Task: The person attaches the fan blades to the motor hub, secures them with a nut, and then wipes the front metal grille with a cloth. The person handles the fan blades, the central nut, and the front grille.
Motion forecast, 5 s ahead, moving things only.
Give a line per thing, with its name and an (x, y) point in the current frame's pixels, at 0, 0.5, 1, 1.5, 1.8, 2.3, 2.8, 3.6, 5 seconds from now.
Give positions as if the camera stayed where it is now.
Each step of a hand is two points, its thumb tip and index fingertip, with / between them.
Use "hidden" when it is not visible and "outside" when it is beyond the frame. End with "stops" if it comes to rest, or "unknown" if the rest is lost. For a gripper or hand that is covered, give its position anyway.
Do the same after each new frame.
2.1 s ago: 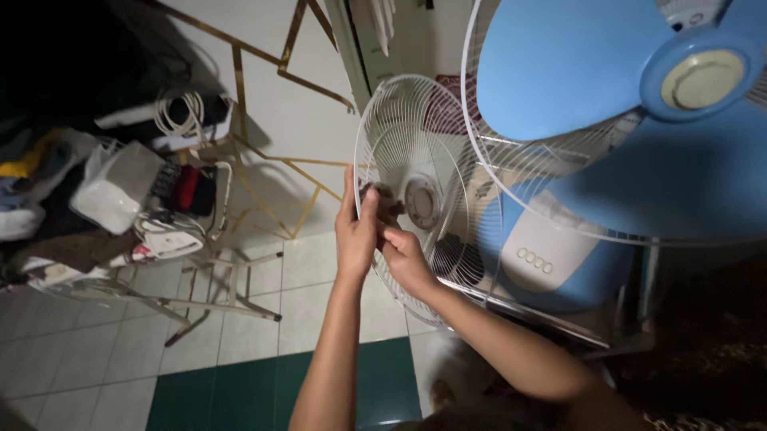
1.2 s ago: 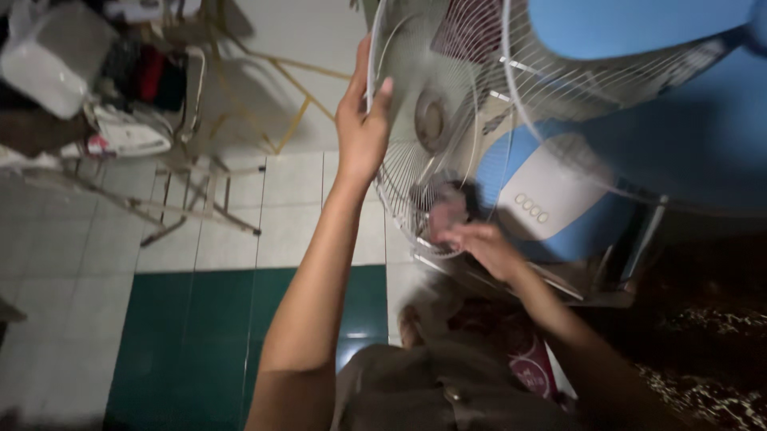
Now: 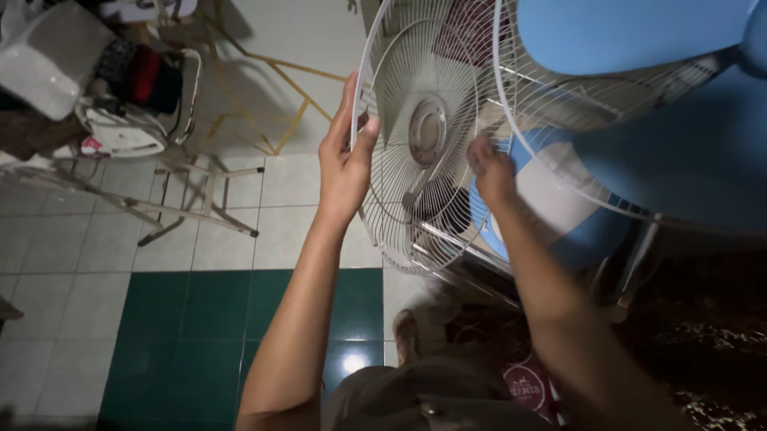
white wire fan grille: (429, 129) (433, 128) (436, 119) (435, 124) (438, 122) (435, 125) (440, 120) stops
pink-grey cleaning cloth: (482, 151) (459, 208) (470, 141) (478, 196) (456, 144) (467, 181) (435, 94) (426, 94) (429, 176)
right hand: (480, 153)/(474, 141) (464, 222)/(452, 209) (449, 149)/(468, 124) (476, 213)/(468, 192) (462, 150)/(467, 128) (460, 187)/(460, 172) (434, 119)/(441, 87) (425, 116)/(422, 89) (442, 163)/(431, 153)

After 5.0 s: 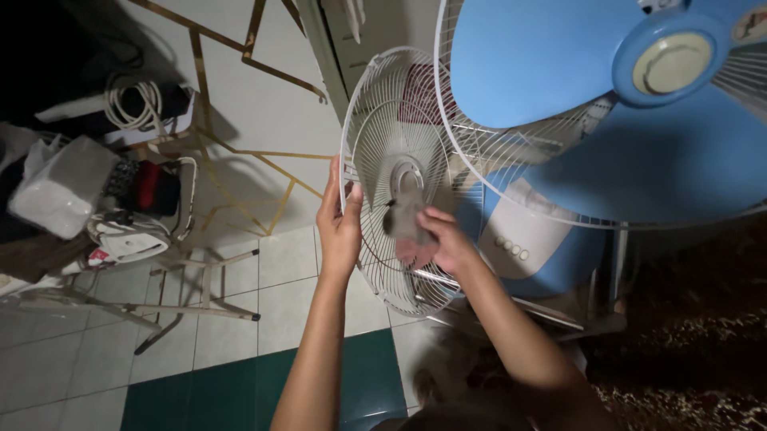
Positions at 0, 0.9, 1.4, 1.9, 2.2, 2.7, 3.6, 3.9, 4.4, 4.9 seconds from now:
pink-grey cleaning cloth: (409, 227) (420, 119) (356, 168) (414, 124) (410, 80) (370, 141) (399, 276) (433, 252) (416, 205) (420, 207)
right hand: (418, 214)/(407, 207) (419, 111)/(435, 97) (359, 185)/(358, 158) (422, 108)/(421, 106) (395, 85)/(399, 78) (360, 153)/(366, 119) (412, 296)/(399, 280) (449, 237)/(444, 238) (421, 168)/(413, 161) (410, 235)/(421, 207)

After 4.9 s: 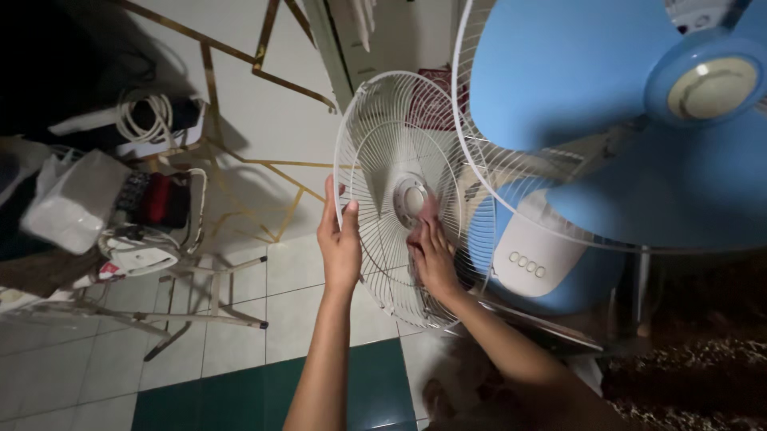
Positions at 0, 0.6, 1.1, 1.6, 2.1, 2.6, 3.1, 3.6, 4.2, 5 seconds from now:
pink-grey cleaning cloth: (425, 223) (455, 218) (458, 220) (472, 216) (479, 214) (459, 197) (425, 146) (421, 139) (403, 139) (389, 104)
right hand: (415, 250)/(427, 223) (437, 227)/(441, 218) (438, 231)/(447, 217) (457, 234)/(467, 219) (473, 221)/(472, 213) (449, 214)/(453, 194) (411, 162)/(413, 145) (405, 152)/(408, 138) (386, 162)/(399, 133) (376, 114)/(373, 105)

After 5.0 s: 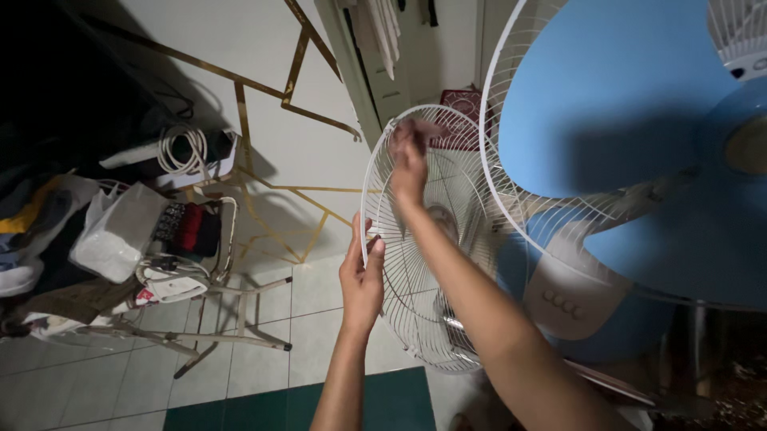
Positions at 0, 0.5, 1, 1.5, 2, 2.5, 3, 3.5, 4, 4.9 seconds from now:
pink-grey cleaning cloth: (412, 134) (387, 207) (393, 231) (391, 280) (404, 318) (499, 270) (474, 304) (421, 317) (444, 322) (402, 188)
right hand: (399, 145)/(396, 135) (386, 230)/(371, 211) (376, 264)/(377, 231) (388, 306)/(380, 290) (411, 336)/(402, 327) (481, 278)/(485, 261) (461, 325)/(461, 308) (422, 344)/(418, 322) (440, 329)/(437, 314) (405, 187)/(411, 160)

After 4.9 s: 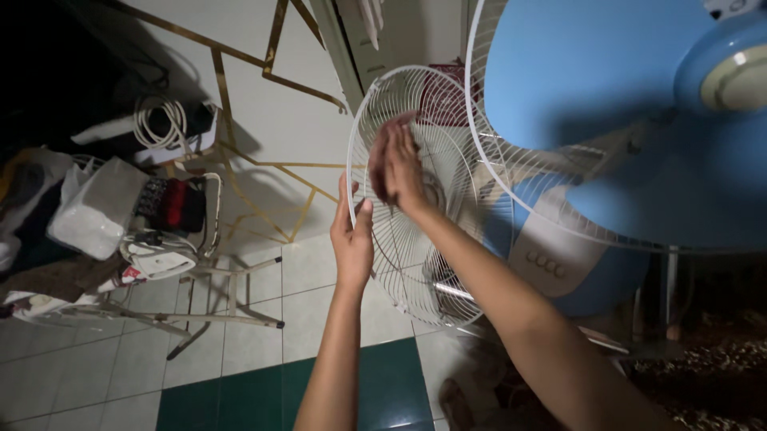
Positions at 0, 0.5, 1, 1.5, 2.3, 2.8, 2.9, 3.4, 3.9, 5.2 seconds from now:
white wire fan grille: (424, 198) (426, 199) (428, 200) (427, 196) (430, 201) (427, 200) (427, 200) (429, 201) (427, 200) (407, 214)
pink-grey cleaning cloth: (387, 153) (385, 164) (392, 159) (455, 159) (434, 245) (395, 179) (405, 160) (410, 176) (448, 181) (375, 165)
right hand: (391, 152)/(395, 125) (373, 179)/(384, 150) (388, 173)/(385, 171) (446, 176)/(444, 170) (421, 267)/(421, 259) (388, 192)/(395, 159) (391, 170)/(406, 143) (394, 203)/(397, 183) (437, 190)/(439, 176) (361, 191)/(364, 161)

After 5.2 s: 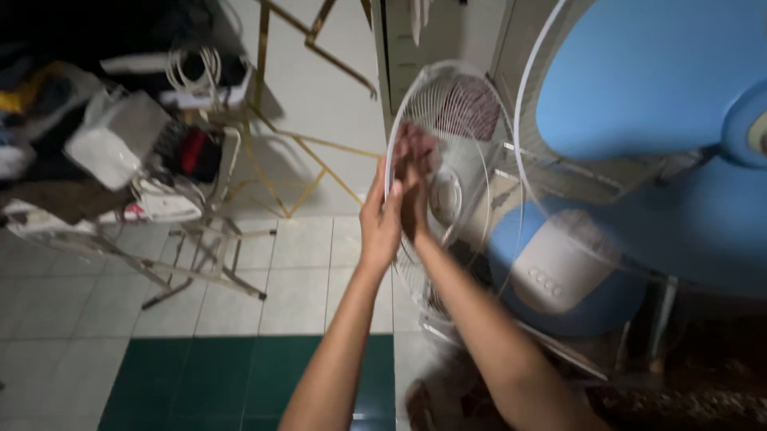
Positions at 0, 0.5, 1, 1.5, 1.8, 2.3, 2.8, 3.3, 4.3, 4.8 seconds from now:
white wire fan grille: (443, 198) (453, 187) (454, 180) (455, 184) (454, 190) (453, 191) (458, 184) (456, 183) (461, 171) (466, 179)
pink-grey cleaning cloth: (416, 146) (443, 99) (487, 129) (434, 96) (411, 134) (410, 248) (439, 240) (422, 121) (517, 171) (514, 226)
right hand: (397, 168)/(405, 140) (430, 109)/(442, 84) (474, 131)/(487, 115) (423, 97)/(421, 92) (406, 154)/(400, 127) (413, 243)/(395, 238) (471, 224)/(450, 221) (411, 142)/(408, 132) (492, 183)/(498, 172) (505, 235)/(505, 233)

